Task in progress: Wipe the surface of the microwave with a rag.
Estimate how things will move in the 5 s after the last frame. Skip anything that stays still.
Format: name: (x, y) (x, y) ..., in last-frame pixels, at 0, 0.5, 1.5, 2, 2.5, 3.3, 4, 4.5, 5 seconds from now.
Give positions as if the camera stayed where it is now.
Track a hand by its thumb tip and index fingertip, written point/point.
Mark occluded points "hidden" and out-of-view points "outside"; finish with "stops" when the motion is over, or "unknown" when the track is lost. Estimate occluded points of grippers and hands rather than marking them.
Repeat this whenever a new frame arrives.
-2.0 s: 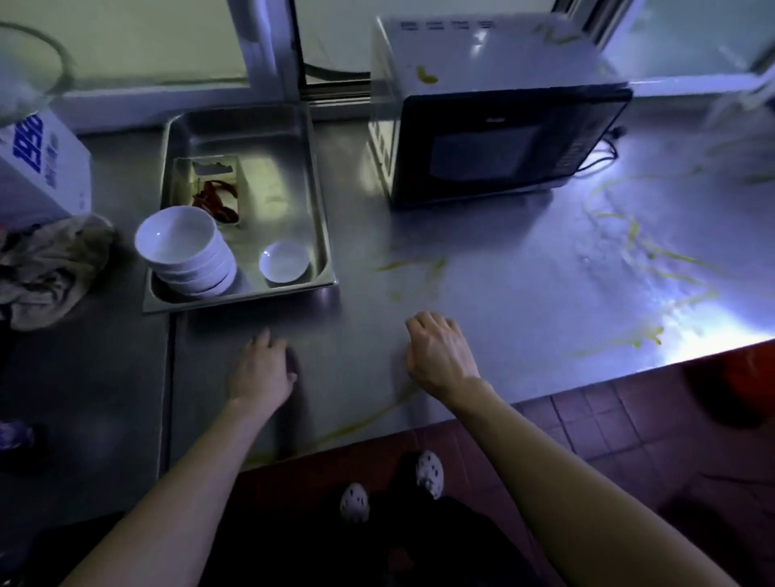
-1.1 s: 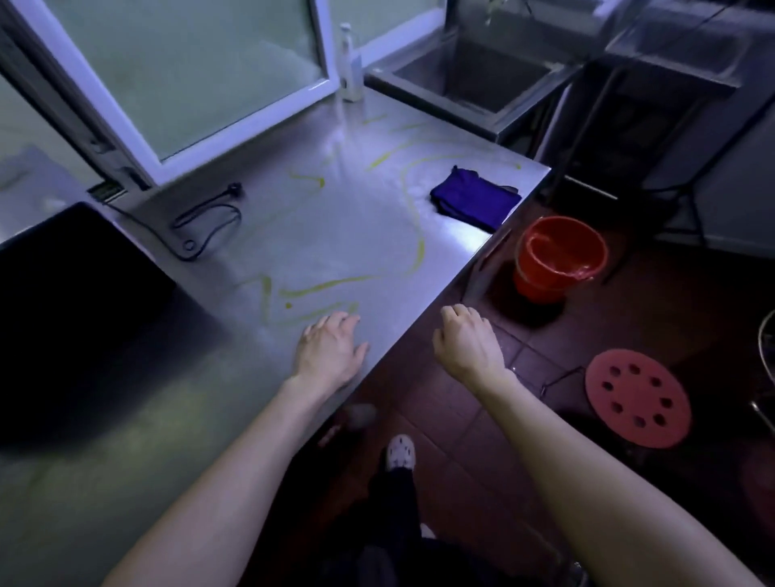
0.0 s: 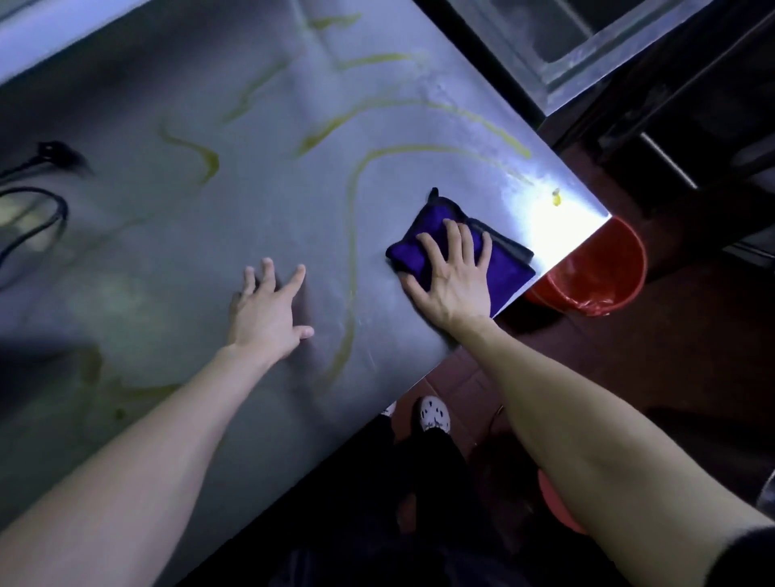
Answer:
purple rag: (458, 251) (459, 331) outside outside outside outside outside outside outside
left hand: (313, 326)/(297, 259) (314, 323)/(293, 279) outside outside outside outside outside outside outside
right hand: (406, 271)/(426, 237) (416, 327)/(423, 310) outside outside outside outside outside outside outside

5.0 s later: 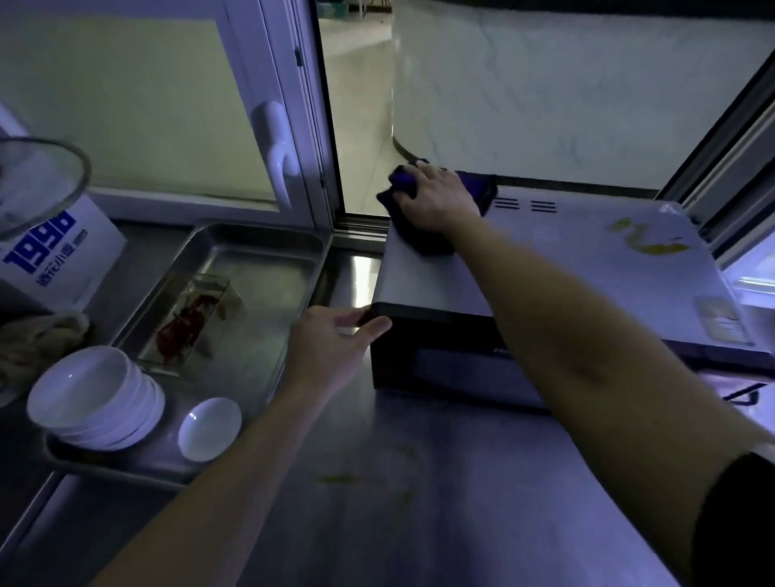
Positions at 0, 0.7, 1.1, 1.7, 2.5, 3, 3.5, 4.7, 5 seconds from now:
purple rag: (436, 208) (440, 267) (697, 318) (587, 267) (634, 242) (614, 236) (470, 245) (568, 318) (689, 319)
left hand: (391, 315)/(372, 309) (386, 316)/(371, 311) (463, 281)/(426, 241) (455, 272)/(416, 230) (426, 271)/(400, 252) (423, 277)/(400, 255) (415, 269)/(402, 250) (420, 264)/(393, 247) (553, 289)/(521, 266)
right hand: (395, 196)/(407, 170) (383, 267)/(409, 226) (637, 288)/(687, 255) (538, 273)/(546, 227) (586, 218)/(614, 194) (572, 213)/(594, 189) (439, 236)/(450, 202) (529, 315)/(537, 269) (676, 314)/(686, 271)

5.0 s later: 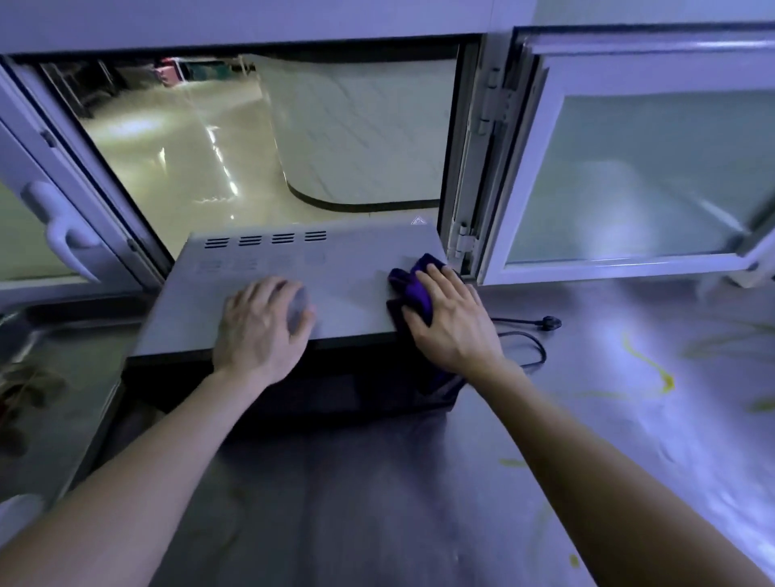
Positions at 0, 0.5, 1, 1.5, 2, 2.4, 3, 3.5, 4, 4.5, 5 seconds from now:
purple rag: (424, 309) (394, 232) (229, 244) (340, 238) (356, 241) (442, 295) (449, 281) (450, 317) (455, 373) (451, 365) (437, 307)
left hand: (308, 308)/(294, 291) (314, 319)/(300, 290) (264, 323)/(248, 303) (262, 321)/(248, 301) (257, 317)/(247, 302) (270, 316)/(243, 309) (436, 272)/(414, 263) (429, 272)/(416, 259) (427, 276)/(415, 257) stops
right hand: (405, 307)/(420, 270) (365, 216)/(388, 218) (190, 240)/(219, 232) (307, 230)/(320, 224) (322, 228)/(335, 219) (428, 287)/(434, 247) (453, 266)/(458, 258) (454, 300)/(452, 278) (466, 350)/(462, 336) (455, 320)/(444, 321) (446, 268)/(434, 266)

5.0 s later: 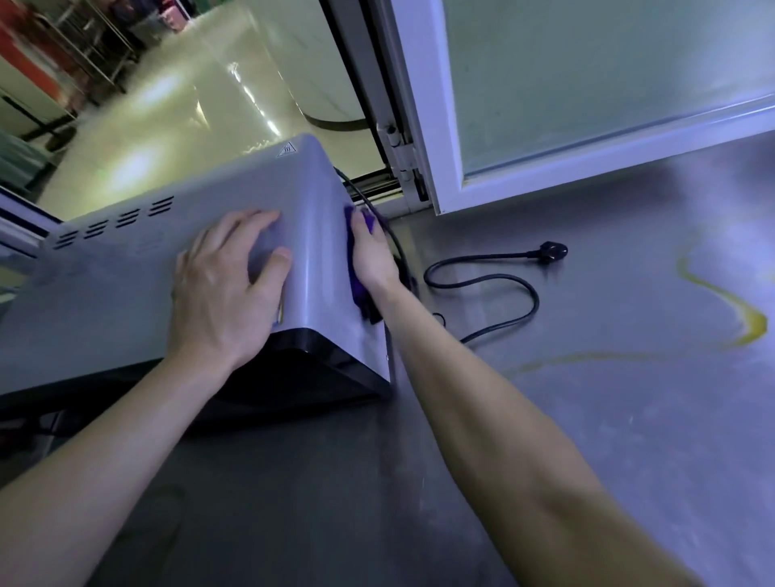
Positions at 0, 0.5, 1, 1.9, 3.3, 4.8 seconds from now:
purple rag: (364, 264) (340, 234) (382, 301) (325, 187) (296, 257) outside
left hand: (278, 249)/(274, 216) (278, 253)/(275, 218) (279, 253)/(278, 219) (268, 255)/(274, 215) (258, 250)/(271, 215) outside/(33, 382)
right hand: (359, 208)/(358, 204) (326, 187)/(326, 165) (374, 259)/(377, 244) (317, 132)/(319, 113) (276, 239)/(271, 205) outside

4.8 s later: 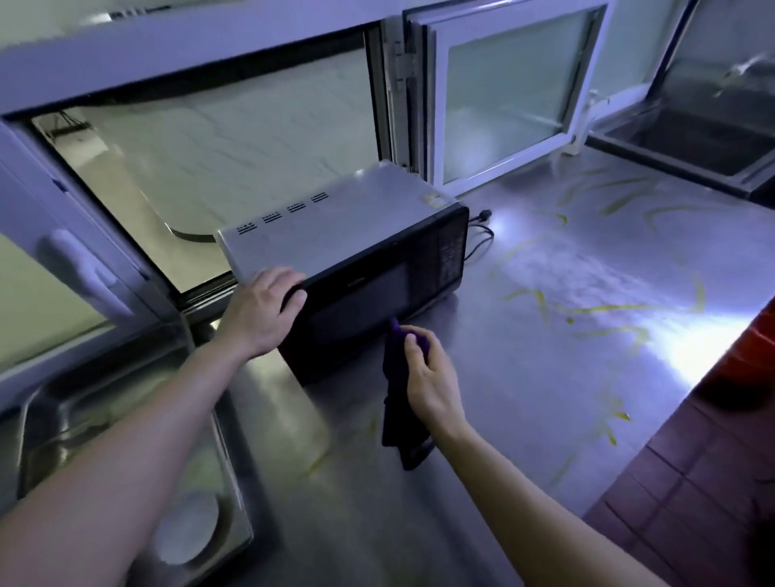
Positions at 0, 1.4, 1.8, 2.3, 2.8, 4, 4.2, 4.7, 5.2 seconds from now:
purple rag: (403, 390) (392, 264) (448, 244) (464, 239) (467, 280) (374, 270) (432, 238) (404, 298) (345, 351)
left hand: (302, 290)/(303, 282) (329, 242)/(337, 236) (370, 237)/(374, 223) (369, 238)/(376, 222) (370, 236)/(376, 219) (368, 236)/(372, 230) (301, 252)/(310, 239) (290, 262)/(304, 243) (289, 260)/(304, 243)
right hand: (409, 329)/(399, 325) (368, 246)/(407, 237) (434, 226)/(459, 222) (442, 221)/(464, 214) (462, 265)/(474, 262) (342, 266)/(371, 245) (402, 229)/(430, 217) (391, 284)/(417, 278) (341, 327)/(363, 322)

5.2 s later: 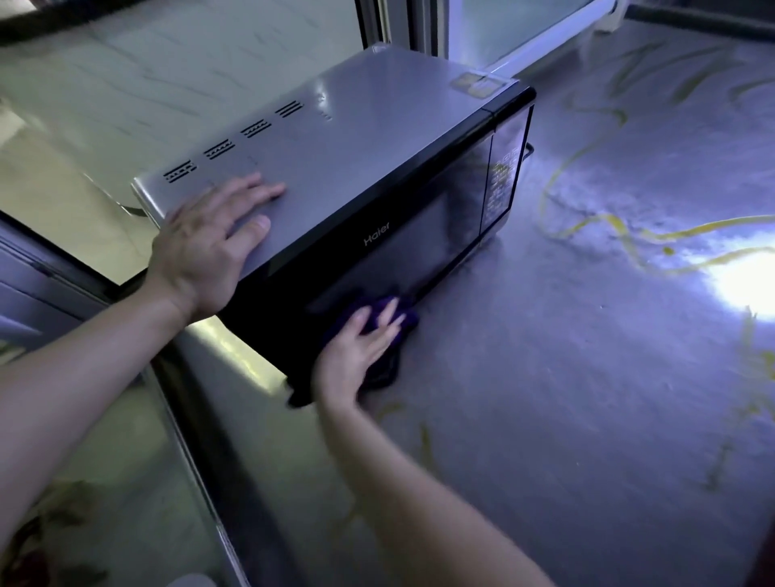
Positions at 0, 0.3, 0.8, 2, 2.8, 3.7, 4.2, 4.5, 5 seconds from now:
purple rag: (367, 339) (303, 311) (281, 288) (251, 386) (429, 406) (36, 381) (241, 334) (226, 330) (184, 268)
left hand: (260, 214)/(279, 183) (255, 217)/(275, 187) (216, 220)/(236, 215) (212, 237)/(223, 209) (388, 369)/(365, 345) (30, 465)/(5, 471) (185, 260)/(195, 265) (198, 302)/(191, 282) (181, 243)/(161, 228)
right hand: (356, 306)/(385, 293) (262, 290)/(323, 243) (220, 322)/(235, 285) (287, 338)/(291, 343) (415, 274)/(363, 263) outside (220, 241)/(205, 258) (189, 232)/(191, 196) (190, 226)/(195, 190)

